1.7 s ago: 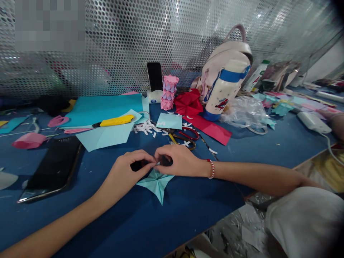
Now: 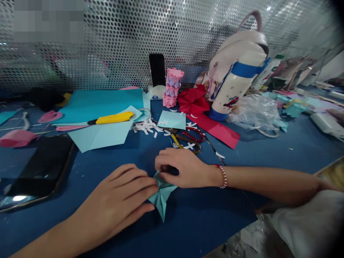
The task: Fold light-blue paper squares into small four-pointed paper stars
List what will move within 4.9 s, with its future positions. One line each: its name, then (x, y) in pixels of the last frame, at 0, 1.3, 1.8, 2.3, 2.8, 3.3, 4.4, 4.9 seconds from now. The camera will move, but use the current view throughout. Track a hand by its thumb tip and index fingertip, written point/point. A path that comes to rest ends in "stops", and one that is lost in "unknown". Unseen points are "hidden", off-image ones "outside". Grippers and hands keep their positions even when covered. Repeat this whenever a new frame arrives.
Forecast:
right hand: (161, 173)/(163, 174) (158, 168)/(159, 171) (152, 174)/(158, 172) (151, 175)/(156, 174) (152, 174)/(155, 174) (152, 176)/(154, 173) (152, 175)/(158, 173) (153, 169)/(159, 170)

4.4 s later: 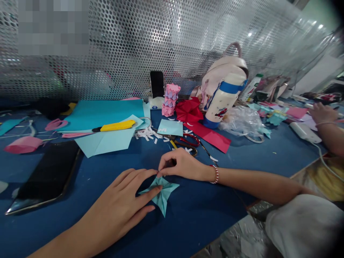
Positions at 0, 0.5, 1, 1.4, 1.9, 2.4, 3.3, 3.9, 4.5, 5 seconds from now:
left hand: (147, 197)/(162, 189) (147, 196)/(163, 188) (151, 203)/(167, 185) (151, 203)/(167, 185) (154, 206)/(164, 191) (154, 207)/(169, 187) (147, 200)/(159, 193) (148, 199)/(162, 192) (155, 202)/(162, 191) (158, 204)/(162, 190)
right hand: (154, 177)/(159, 176) (154, 172)/(160, 173) (155, 167)/(159, 172) (157, 174)/(160, 173) (156, 171)/(160, 172) (153, 172)/(159, 171) (155, 179)/(159, 179) (156, 173)/(160, 172) (162, 167)/(162, 171) (166, 182)/(163, 180)

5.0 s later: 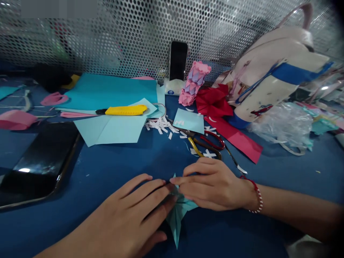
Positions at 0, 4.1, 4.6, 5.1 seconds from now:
light-blue four-pointed paper star: (176, 204) (177, 195) (176, 196) (175, 200)
right hand: (186, 198)/(180, 192) (183, 199)/(175, 184) (184, 181)/(176, 179) (190, 196)/(172, 183)

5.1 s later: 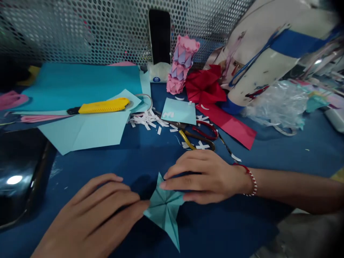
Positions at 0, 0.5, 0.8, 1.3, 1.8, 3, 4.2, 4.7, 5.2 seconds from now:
light-blue four-pointed paper star: (166, 205) (174, 217) (174, 206) (175, 203) (175, 202) (176, 210) stops
left hand: (129, 206)/(149, 210) (142, 217)/(140, 240) (143, 243)/(160, 243) outside/(181, 215) (169, 240)/(181, 209) (165, 253)/(178, 224) unknown
right hand: (180, 200)/(162, 187) (171, 207)/(160, 172) (170, 204)/(157, 181) (181, 184)/(173, 186) (187, 172)/(175, 179) (169, 194)/(162, 192) (184, 197)/(171, 194) (179, 196)/(168, 191) (181, 184)/(174, 190)

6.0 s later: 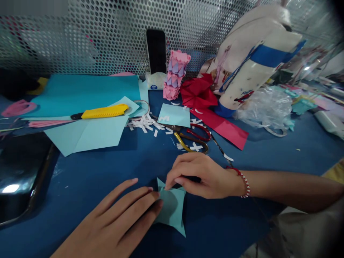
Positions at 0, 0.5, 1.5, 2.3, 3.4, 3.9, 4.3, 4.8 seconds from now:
left hand: (152, 255)/(166, 209) (149, 252)/(164, 210) outside/(162, 210) outside/(164, 210) outside/(163, 206) outside/(165, 203) outside/(166, 202) outside/(163, 203)
right hand: (174, 179)/(168, 190) (174, 177)/(168, 188) (174, 179)/(168, 191) (174, 179)/(168, 192) (178, 185)/(166, 190) (181, 200)/(171, 198) (189, 198)/(169, 194) (181, 181)/(163, 189)

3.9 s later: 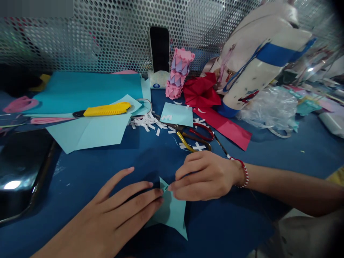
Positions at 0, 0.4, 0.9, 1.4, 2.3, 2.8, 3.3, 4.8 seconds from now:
left hand: outside/(168, 203) outside/(168, 202) outside/(166, 203) outside/(166, 203) outside/(164, 211) (145, 255)/(161, 221) unknown
right hand: (184, 201)/(173, 198) (193, 198)/(172, 193) (185, 181)/(166, 189) (187, 194)/(169, 191) (178, 199)/(159, 197) (182, 211)/(184, 189) (171, 183)/(166, 178) (173, 203)/(174, 189)

